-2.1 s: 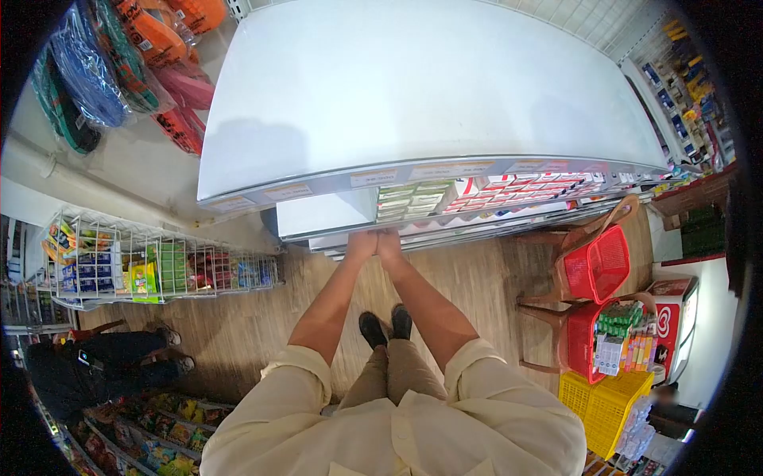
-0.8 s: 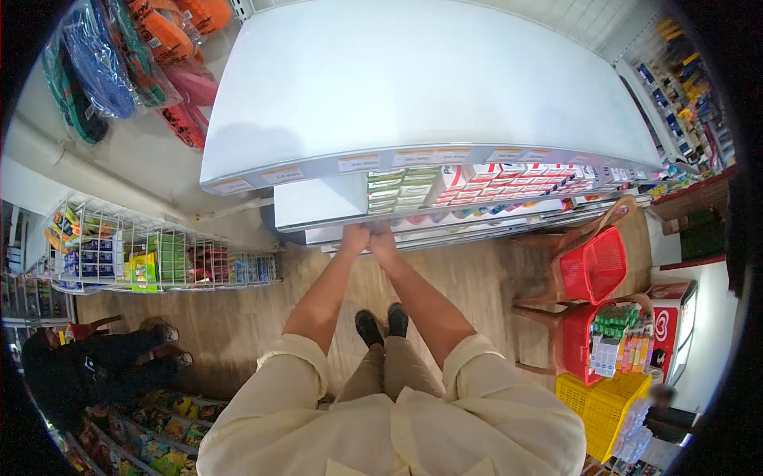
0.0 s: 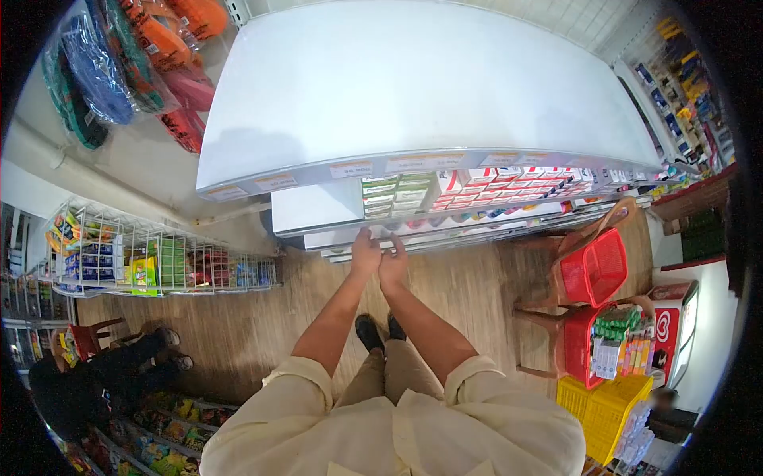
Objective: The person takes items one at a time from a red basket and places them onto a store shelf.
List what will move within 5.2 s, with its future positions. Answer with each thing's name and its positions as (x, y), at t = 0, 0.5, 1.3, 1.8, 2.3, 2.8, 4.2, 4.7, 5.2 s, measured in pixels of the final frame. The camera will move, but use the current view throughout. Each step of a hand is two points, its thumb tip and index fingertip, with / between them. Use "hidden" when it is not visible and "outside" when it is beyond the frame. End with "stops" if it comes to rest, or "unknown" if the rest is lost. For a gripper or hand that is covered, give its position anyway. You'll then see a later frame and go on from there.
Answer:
left hand: (373, 236)/(369, 225) (389, 232)/(386, 221) (408, 247)/(395, 232) (426, 226)/(419, 217) (418, 243)/(406, 232) (326, 361)/(315, 362) (460, 331)/(457, 333) (496, 295)/(493, 292) (530, 259)/(521, 257)
right hand: (384, 249)/(392, 231) (392, 238)/(406, 218) (412, 237)/(426, 224) (417, 231)/(431, 218) (420, 257)/(434, 238) (458, 366)/(458, 362) (501, 403)/(506, 395) (538, 387)/(538, 385) (579, 325)/(581, 321)

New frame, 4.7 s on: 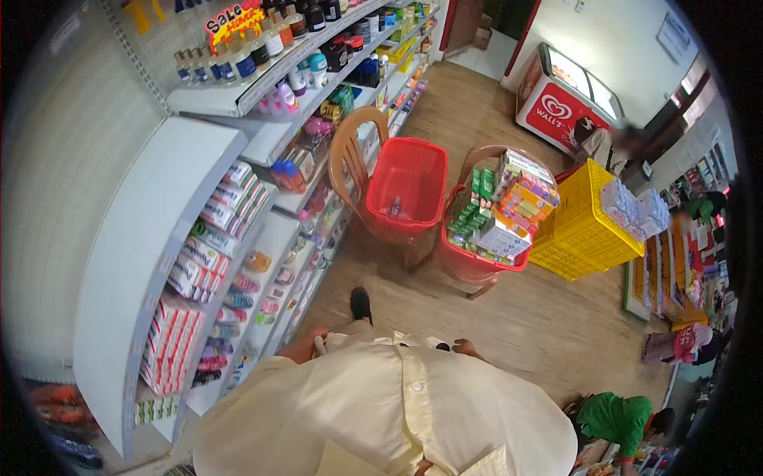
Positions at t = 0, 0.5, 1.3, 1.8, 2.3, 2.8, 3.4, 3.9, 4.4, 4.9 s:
blue spray bottle: (395, 207) (395, 207) (395, 207) (395, 207) (394, 211) (394, 205) (394, 181) (359, 209) (322, 286) (308, 330)
left hand: (327, 331)/(325, 330) (323, 277)/(319, 281) (359, 240)/(354, 248) (395, 196)/(396, 200) (391, 220)/(388, 213) (394, 210)/(394, 207) (394, 184)/(392, 181) (358, 219)/(355, 208) (324, 301)/(314, 281) (318, 343)/(297, 331)
right hand: (450, 344)/(452, 339) (418, 271)/(421, 261) (422, 208)/(423, 207) (407, 210)/(405, 206) (394, 209)/(394, 203) (398, 205)/(397, 200) (402, 182)/(400, 179) (370, 211)/(365, 203) (336, 288)/(326, 276) (329, 327)/(308, 316)

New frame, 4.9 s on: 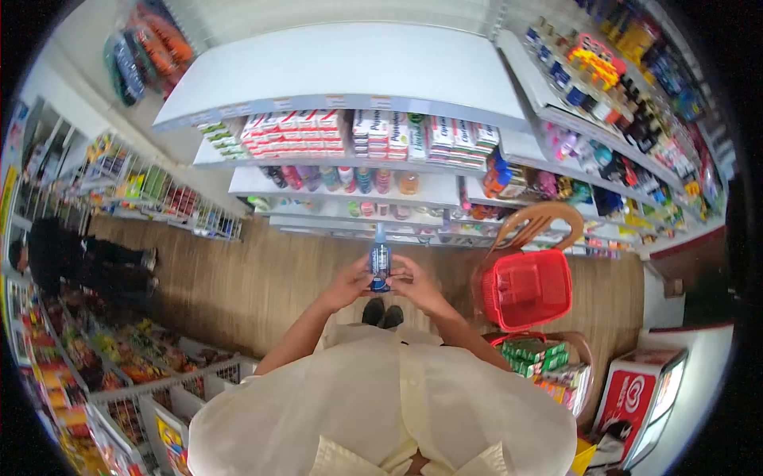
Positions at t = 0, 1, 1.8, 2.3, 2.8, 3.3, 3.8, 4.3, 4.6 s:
blue spray bottle: (380, 261) (265, 240) (243, 191) (258, 183) (261, 186) (258, 186) (258, 185) (261, 177) (261, 177)
left hand: (371, 274)/(374, 250) (259, 249)/(263, 240) (235, 197)/(236, 185) (251, 180)/(252, 176) (259, 191)/(259, 180) (258, 196)/(257, 180) (259, 193)/(257, 179) (253, 203)/(252, 188) (243, 259)/(243, 246)
right hand: (391, 279)/(392, 256) (266, 249)/(270, 233) (240, 202)/(248, 186) (259, 190)/(266, 177) (265, 196)/(269, 181) (260, 189)/(266, 177) (261, 189)/(268, 178) (269, 209)/(273, 194) (326, 303)/(331, 302)

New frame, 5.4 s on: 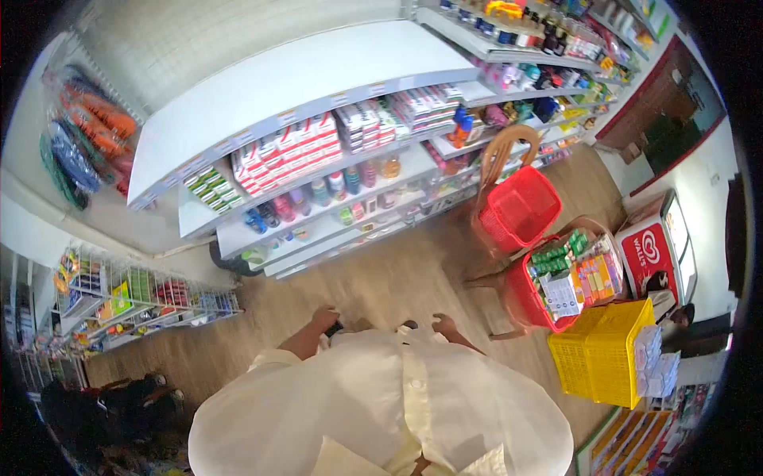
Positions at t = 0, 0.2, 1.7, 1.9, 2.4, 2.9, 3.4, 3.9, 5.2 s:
round pink perfume bottle: hidden hidden (499, 231) (499, 231) (499, 231) (500, 231) (494, 238) (519, 213) (493, 207)
left hand: (337, 320)/(339, 312) (362, 307)/(359, 303) (456, 219)/(450, 220) (474, 217)/(467, 220) (519, 206)/(512, 207) (515, 220)/(515, 219) (507, 226)/(507, 222) (525, 200)/(525, 197) (496, 202)/(492, 191)
right hand: (433, 322)/(433, 312) (466, 341)/(466, 336) (502, 264)/(502, 263) (518, 244)/(518, 246) (527, 225)/(527, 225) (507, 228)/(509, 228) (502, 233)/(504, 233) (533, 207)/(533, 204) (515, 207)/(510, 195)

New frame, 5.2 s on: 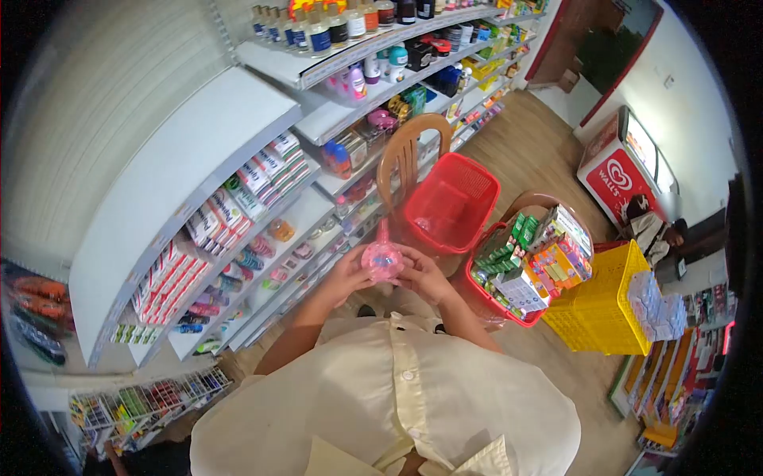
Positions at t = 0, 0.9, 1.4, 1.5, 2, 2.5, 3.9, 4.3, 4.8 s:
round pink perfume bottle: (383, 259) (384, 354) (349, 387) (335, 393) (254, 430) (223, 442) (164, 358) stops
left hand: (373, 267)/(371, 246) (382, 368)/(367, 349) (349, 400)/(334, 381) (333, 404)/(319, 386) (254, 438)/(248, 425) (226, 446)/(222, 437) (172, 356)/(171, 352) (180, 346)/(179, 343) (176, 353)/(177, 349)
right hand: (399, 264)/(394, 245) (403, 350)/(386, 332) (364, 379)/(346, 361) (347, 384)/(331, 367) (264, 421)/(258, 410) (231, 432)/(231, 423) (169, 352)/(169, 343) (176, 344)/(180, 340) (182, 350)/(178, 337)

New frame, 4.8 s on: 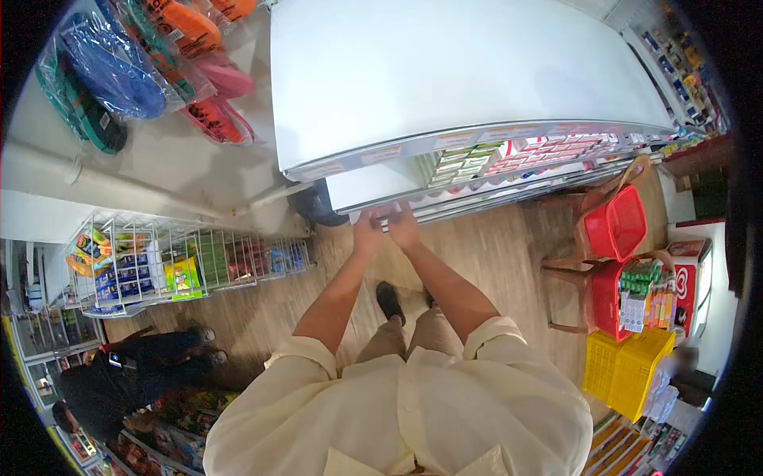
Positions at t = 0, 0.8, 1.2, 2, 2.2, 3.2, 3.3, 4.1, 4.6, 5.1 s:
round pink perfume bottle: (381, 213) (380, 210) (418, 202) (418, 202) (418, 202) hidden hidden hidden hidden hidden
left hand: (375, 213)/(376, 208) (373, 202)/(370, 190) (363, 278)/(351, 259) (449, 308)/(448, 303) (510, 310)/(508, 305) (564, 229)/(557, 224) (580, 223)/(574, 219) (621, 220)/(616, 218) (599, 226)/(598, 222) (604, 228)/(602, 223)
right hand: (394, 213)/(398, 194) (387, 199)/(390, 190) (424, 267)/(433, 254) (521, 340)/(520, 335) (543, 353)/(545, 346) (584, 314)/(583, 309) (593, 299)/(593, 294) (629, 236)/(627, 235) (600, 227)/(597, 227) (597, 228)/(595, 229)

